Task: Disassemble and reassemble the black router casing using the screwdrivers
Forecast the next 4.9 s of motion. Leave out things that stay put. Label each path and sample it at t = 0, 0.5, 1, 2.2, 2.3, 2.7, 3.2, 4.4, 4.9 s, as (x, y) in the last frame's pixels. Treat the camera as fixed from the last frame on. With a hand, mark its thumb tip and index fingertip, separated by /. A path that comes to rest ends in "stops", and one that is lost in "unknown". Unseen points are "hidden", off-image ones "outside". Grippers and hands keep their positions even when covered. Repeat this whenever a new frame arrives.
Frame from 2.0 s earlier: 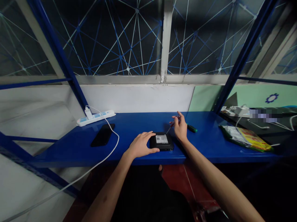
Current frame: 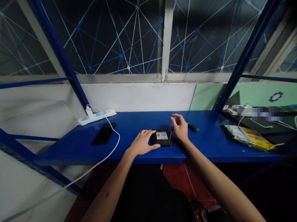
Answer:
small red and blue screwdriver: (174, 126) (173, 126) hidden (174, 127) (174, 126) (174, 125) (173, 127) (162, 126) (164, 127)

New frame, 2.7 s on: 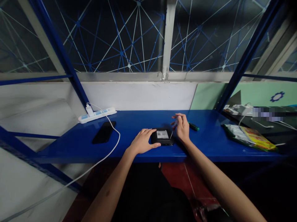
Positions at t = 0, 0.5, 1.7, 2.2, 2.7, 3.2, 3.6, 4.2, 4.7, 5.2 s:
small red and blue screwdriver: (175, 125) (174, 126) (162, 125) (164, 126) stops
right hand: (179, 117)/(176, 115) (174, 118)/(174, 113) (167, 118)/(166, 116) (170, 119)/(167, 115) (166, 121)/(165, 115) (166, 120)/(166, 116) (169, 120)/(167, 116) (166, 120)/(167, 116) stops

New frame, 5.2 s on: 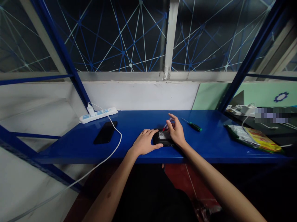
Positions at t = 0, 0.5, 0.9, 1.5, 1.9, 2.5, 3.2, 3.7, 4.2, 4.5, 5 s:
small red and blue screwdriver: (166, 127) (172, 126) (176, 125) (176, 126) (178, 122) (180, 130) (177, 130) stops
green and black screwdriver: (194, 126) (194, 126) (194, 126) (194, 126) (194, 126) (194, 126) (190, 121) (191, 122) (191, 124) (191, 117) (187, 122)
left hand: (162, 145)/(158, 130) (163, 145)/(158, 131) (162, 145)/(157, 131) (161, 145)/(157, 131) (161, 145)/(157, 131) (161, 145)/(157, 131) (128, 158)/(127, 152) (127, 151)/(124, 140) (141, 150)/(141, 140) (154, 148)/(151, 131) (162, 147)/(159, 127)

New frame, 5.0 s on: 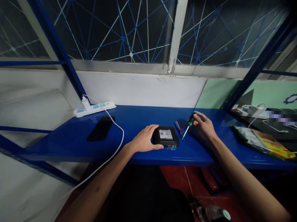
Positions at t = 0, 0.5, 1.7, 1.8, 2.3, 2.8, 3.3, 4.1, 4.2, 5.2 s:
green and black screwdriver: (191, 121) (189, 123) (193, 124) (191, 124) (191, 123) (195, 127) (203, 141) (196, 141) stops
right hand: (194, 115)/(194, 113) (192, 116)/(192, 112) (192, 118)/(198, 111) (190, 120)/(197, 111) (188, 122)/(195, 111) (194, 124)/(203, 116) (201, 139)/(213, 136) (195, 143)/(196, 140) (194, 141)/(195, 139) (193, 140)/(195, 138)

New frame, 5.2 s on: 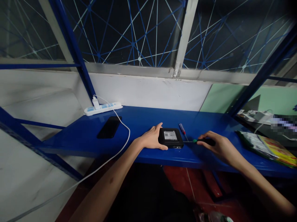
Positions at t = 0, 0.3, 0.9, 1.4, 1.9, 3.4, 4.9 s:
black router cover with white label: (171, 136) (171, 136) (171, 137) (171, 137) (166, 136) (165, 126) (169, 120)
green and black screwdriver: (200, 141) (200, 140) (205, 134) (197, 127) stops
left hand: (168, 151)/(163, 122) (168, 151)/(163, 123) (168, 150)/(163, 124) (168, 148)/(163, 123) (163, 146)/(159, 121) (160, 136)/(158, 118) (167, 131)/(166, 112)
right hand: (198, 142)/(199, 141) (197, 141)/(198, 140) (208, 134)/(206, 131) (193, 130)/(196, 124) (173, 147)/(167, 127) (173, 139)/(170, 115) (175, 132)/(176, 107)

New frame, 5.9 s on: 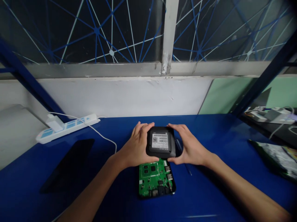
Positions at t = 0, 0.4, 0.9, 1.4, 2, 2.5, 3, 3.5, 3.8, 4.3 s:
black router cover with white label: (161, 142) (168, 140) (165, 137) (173, 136) (167, 142) (164, 144) (162, 145) (155, 134) (171, 168) (166, 175)
router base with green circuit board: (156, 178) (156, 178) (156, 178) (156, 178) (125, 165) (122, 170) stops
left hand: (157, 159)/(156, 124) (168, 158)/(176, 123) (169, 157)/(171, 118) (178, 166)/(162, 120) (126, 185)/(136, 145) (162, 163)/(159, 125) (158, 162)/(157, 127) (154, 151)/(146, 121) (167, 194)/(166, 146) (166, 209)/(164, 158)
right hand: (170, 161)/(169, 124) (169, 158)/(173, 120) (166, 162)/(175, 118) (169, 158)/(174, 118) (171, 164)/(169, 123) (171, 166)/(166, 127) (169, 164)/(166, 124) (175, 139)/(176, 133) (178, 139)/(175, 136) (176, 139)/(174, 137)

